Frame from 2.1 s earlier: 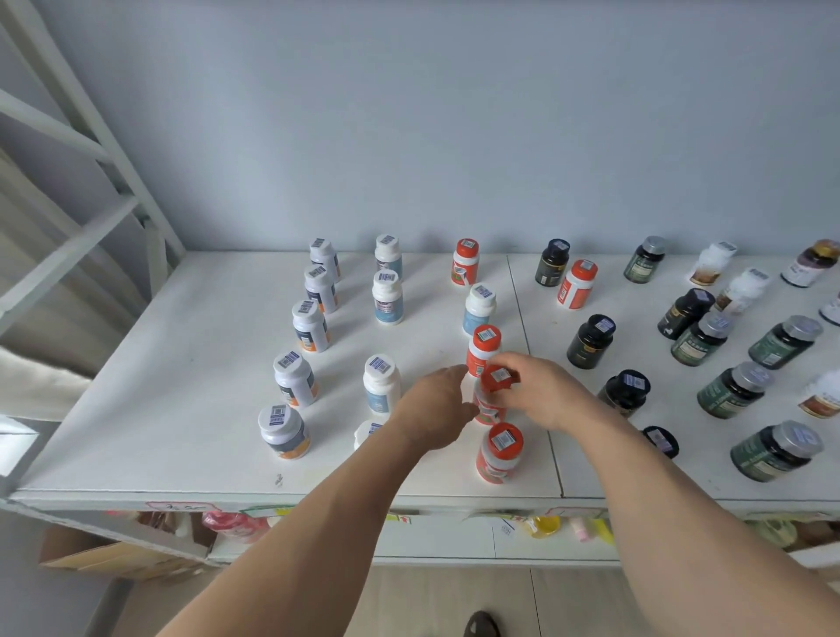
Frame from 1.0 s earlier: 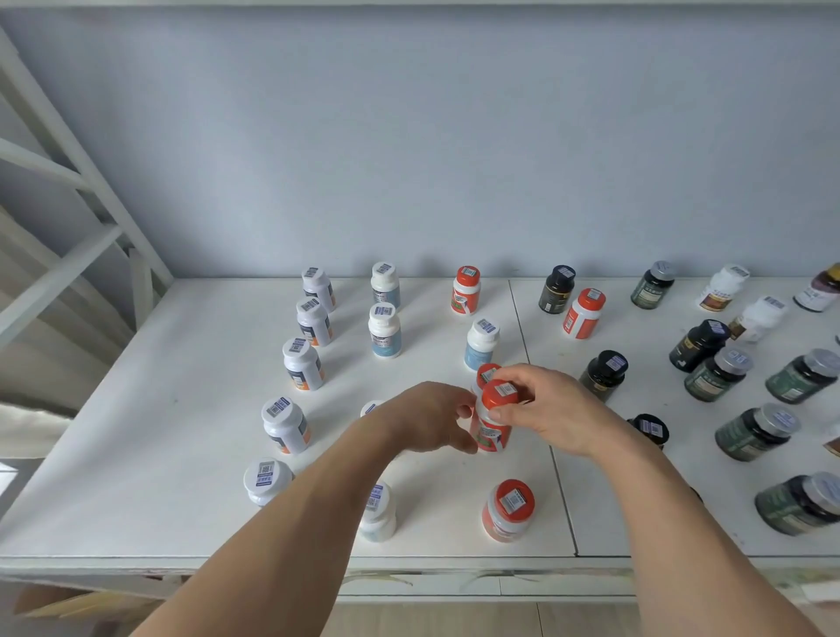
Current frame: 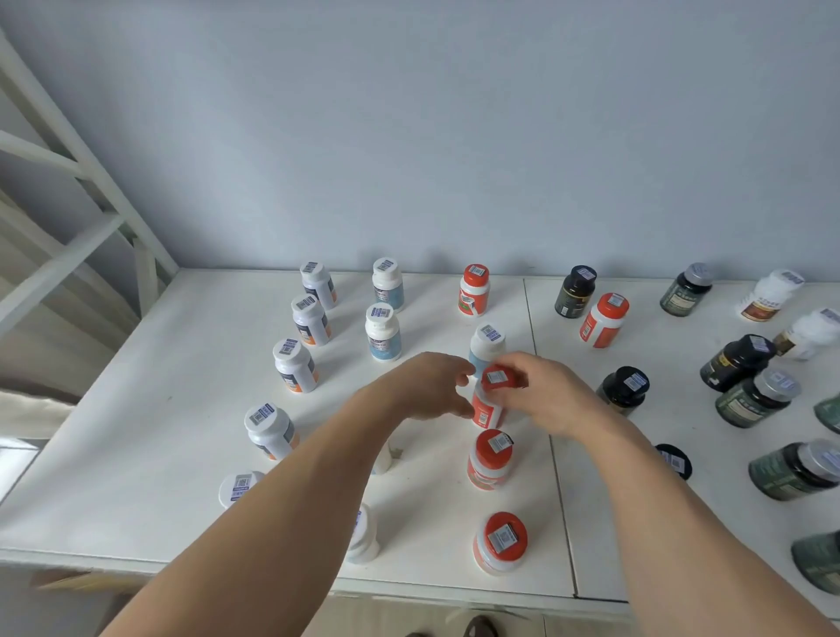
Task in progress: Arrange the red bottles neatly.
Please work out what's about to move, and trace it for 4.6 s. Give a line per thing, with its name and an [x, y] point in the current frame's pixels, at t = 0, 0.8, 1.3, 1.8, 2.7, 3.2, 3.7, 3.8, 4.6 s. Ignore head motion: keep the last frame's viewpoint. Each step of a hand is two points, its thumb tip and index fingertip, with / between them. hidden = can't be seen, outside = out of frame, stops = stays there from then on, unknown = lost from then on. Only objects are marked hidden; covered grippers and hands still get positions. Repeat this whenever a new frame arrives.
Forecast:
red and white bottle: [492, 397] [491, 372] [485, 395] stops
white bottle with blue label: [486, 345] [486, 345] [486, 345] [486, 345] [482, 315] [450, 324] [390, 360] [383, 363] [380, 376]
left hand: [472, 412]/[473, 367] [477, 404]/[486, 381] [463, 400]/[468, 363] [454, 378]/[457, 341] [481, 344]/[482, 326] [422, 342]/[424, 322] [354, 340]/[364, 327] [351, 346]/[362, 332] [379, 325]/[382, 316]
right hand: [482, 389]/[486, 356] [481, 343]/[489, 337] [474, 391]/[480, 357] [488, 334]/[504, 301] [473, 285]/[480, 281] [445, 303]/[451, 294] [378, 358]/[388, 334] [370, 364]/[379, 340] [402, 331]/[423, 307]

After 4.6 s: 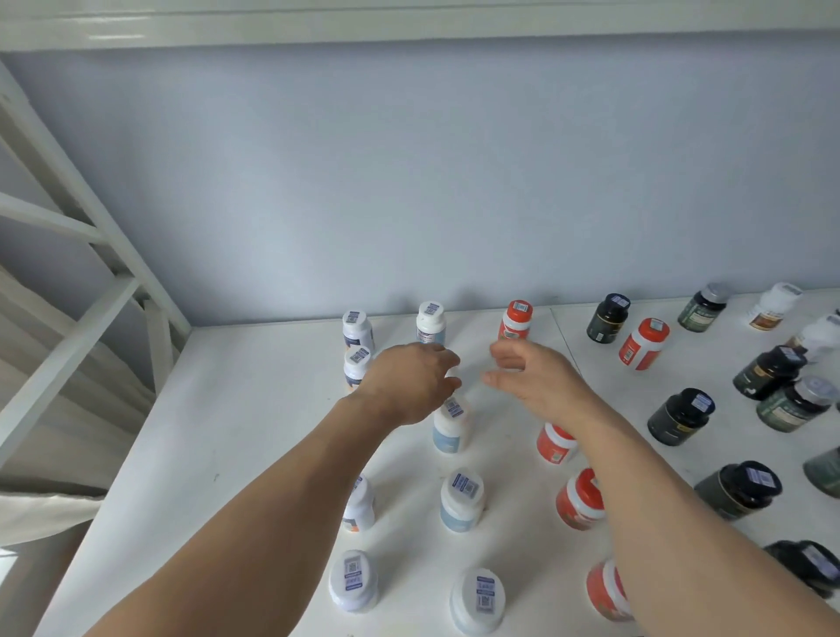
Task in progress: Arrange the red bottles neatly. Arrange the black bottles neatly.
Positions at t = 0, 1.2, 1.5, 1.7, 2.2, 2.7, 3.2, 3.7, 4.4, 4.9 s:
left hand: [459, 373]/[453, 362] [523, 330]/[525, 318] [518, 330]/[525, 316] [517, 327]/[519, 313] [499, 338]/[493, 319] [541, 341]/[533, 326] [683, 460]/[659, 428] [810, 588]/[766, 537] [769, 636]/[704, 575] outside/[699, 579]
right hand: [480, 376]/[488, 349] [516, 291]/[519, 285] [512, 288]/[517, 282] [512, 290]/[514, 282] [505, 319]/[505, 304] [553, 337]/[545, 333] [704, 430]/[687, 407] outside [807, 627]/[788, 565] [808, 628]/[789, 569]

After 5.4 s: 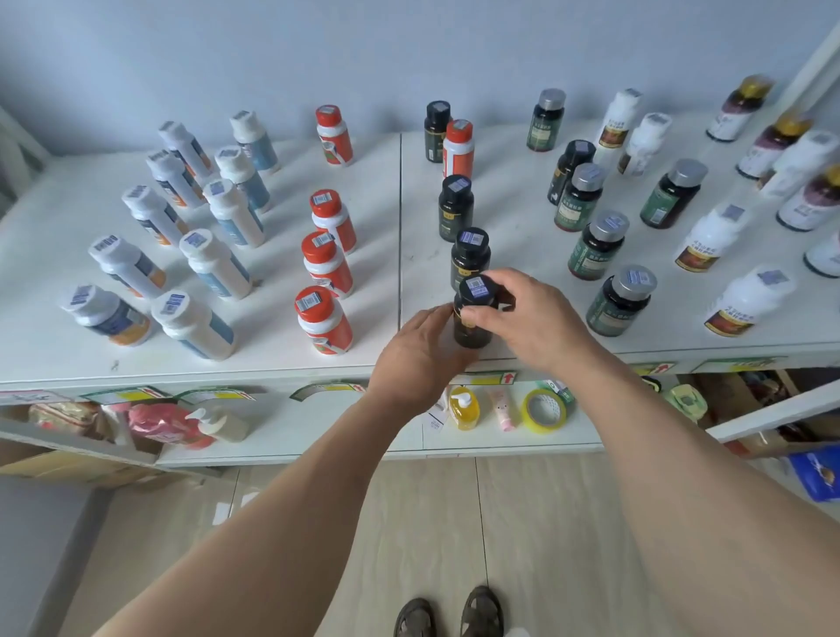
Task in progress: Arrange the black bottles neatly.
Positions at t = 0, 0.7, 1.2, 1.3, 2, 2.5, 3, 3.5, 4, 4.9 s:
black bottle with gold label: [470, 255] [470, 255] [470, 255] [470, 255] [467, 243] [468, 232] [468, 240] [466, 257] stops
black bottle with gold label: [455, 206] [455, 206] [455, 206] [455, 206] [455, 206] [455, 206] [455, 206] [455, 206] [454, 197] [454, 159]
left hand: [477, 348]/[460, 302] [473, 337]/[477, 312] [439, 318]/[442, 285] [437, 311]/[438, 279] [463, 278]/[456, 248] [465, 268]/[467, 252] [451, 268]/[445, 235] [434, 252]/[430, 219] [437, 212]/[427, 184] [448, 191]/[455, 179]
right hand: [462, 311]/[469, 281] [458, 269]/[487, 264] [458, 315]/[471, 285] [456, 317]/[473, 287] [457, 223]/[463, 202] [451, 197]/[469, 195] [458, 224]/[464, 208] [451, 223]/[462, 203] [443, 192]/[448, 172] [440, 130]/[447, 133]

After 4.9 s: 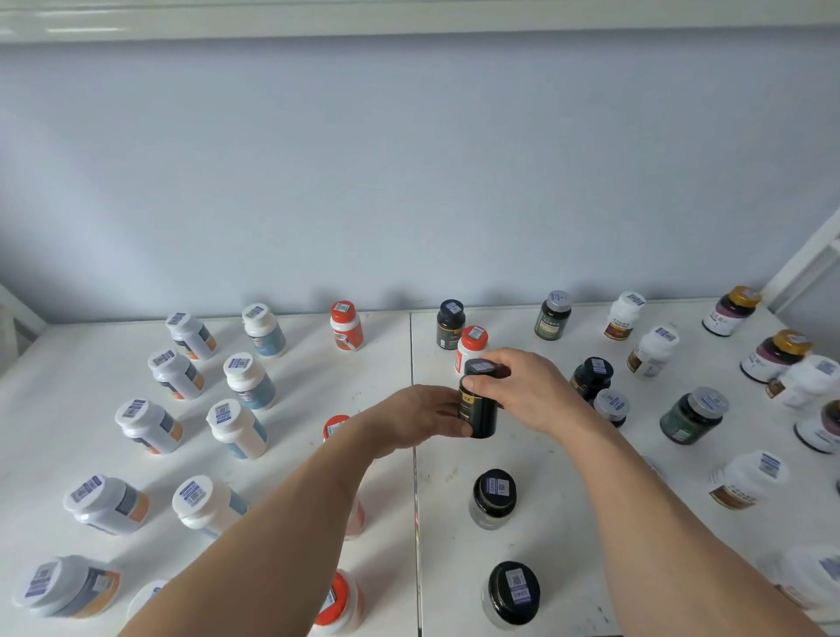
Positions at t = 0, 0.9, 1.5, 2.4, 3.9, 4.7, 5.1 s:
red and white bottle: [471, 345] [471, 345] [470, 350] [471, 348] [355, 372] [338, 367] [338, 367]
black bottle with gold label: [478, 398] [477, 422] stops
left hand: [472, 431]/[476, 407] [451, 411]/[449, 373] [445, 378]/[436, 346] [469, 377]/[477, 359] [323, 353]/[322, 342] [350, 335]/[345, 331] [419, 327]/[411, 318]
right hand: [465, 378]/[470, 370] [476, 386]/[482, 357] [461, 351]/[463, 327] [451, 322]/[473, 333] [335, 369]/[356, 344] [376, 329]/[395, 305] [447, 325]/[456, 288]

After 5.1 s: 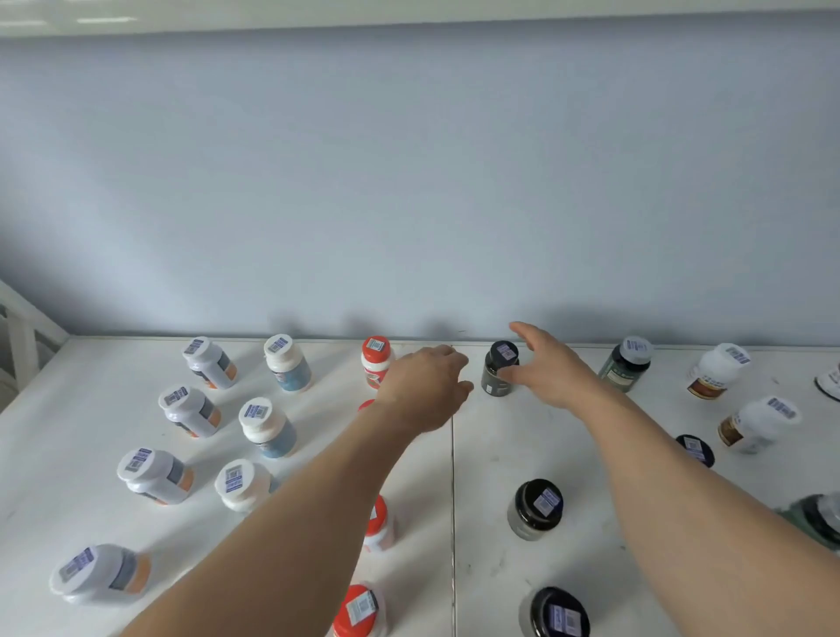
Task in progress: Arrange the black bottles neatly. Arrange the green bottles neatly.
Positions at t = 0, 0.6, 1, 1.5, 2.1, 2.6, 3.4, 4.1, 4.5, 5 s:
black bottle with gold label: [499, 368] [507, 350] [509, 350] [504, 364] [500, 372] stops
left hand: [467, 378]/[457, 363] [494, 385]/[493, 358] [497, 386]/[501, 364] [482, 385]/[480, 357] [479, 378]/[470, 360] [535, 450]/[526, 436] outside outside outside outside
right hand: [498, 372]/[511, 325] [498, 348]/[504, 328] [498, 340]/[509, 328] [497, 363]/[503, 347] [504, 379]/[520, 342] [555, 457]/[553, 427] outside outside outside outside

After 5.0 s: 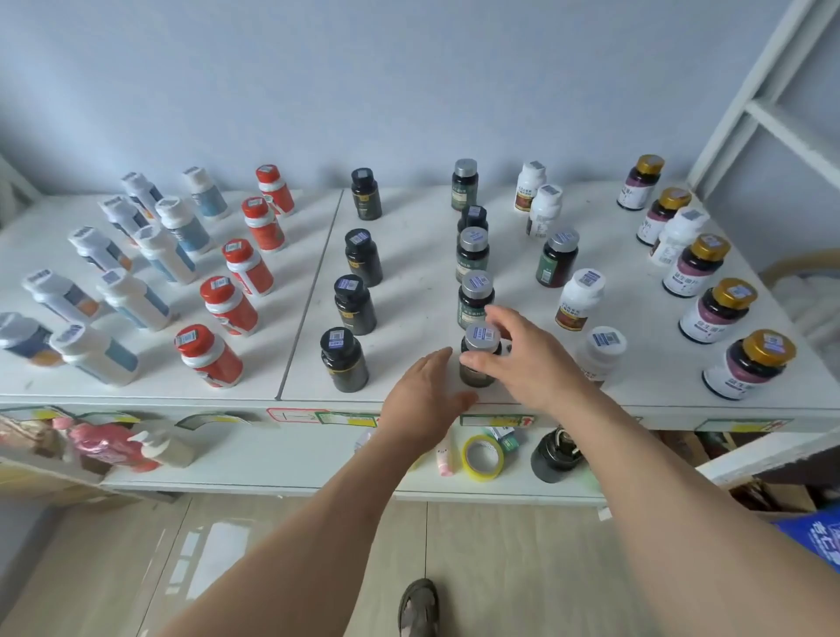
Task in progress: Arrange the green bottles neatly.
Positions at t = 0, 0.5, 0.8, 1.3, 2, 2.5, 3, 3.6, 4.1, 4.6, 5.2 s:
green bottle with silver cap: [475, 298] [475, 298] [475, 298] [475, 298] [473, 299] [481, 273] [478, 277] [476, 300] stops
green bottle with silver cap: [471, 252] [471, 252] [471, 252] [471, 252] [471, 252] [471, 252] [471, 252] [471, 252] [472, 252] [466, 233] [467, 232]
left hand: [471, 392]/[447, 348] [463, 381]/[471, 362] [465, 369]/[474, 353] [448, 351]/[447, 316] [462, 322]/[451, 293] [472, 295]/[479, 284] [468, 300]/[475, 289] [443, 278]/[443, 258] [455, 264]/[448, 243] [458, 252]/[459, 247] [455, 250]/[462, 245]
right hand: [461, 355]/[481, 310] [447, 324]/[473, 311] [447, 312]/[473, 304] [465, 348]/[476, 318] [465, 297]/[474, 268] [463, 245]/[480, 240] [464, 251]/[478, 251] [472, 257]/[491, 238] [461, 250]/[471, 237] [449, 206]/[475, 210] [449, 202]/[478, 207]

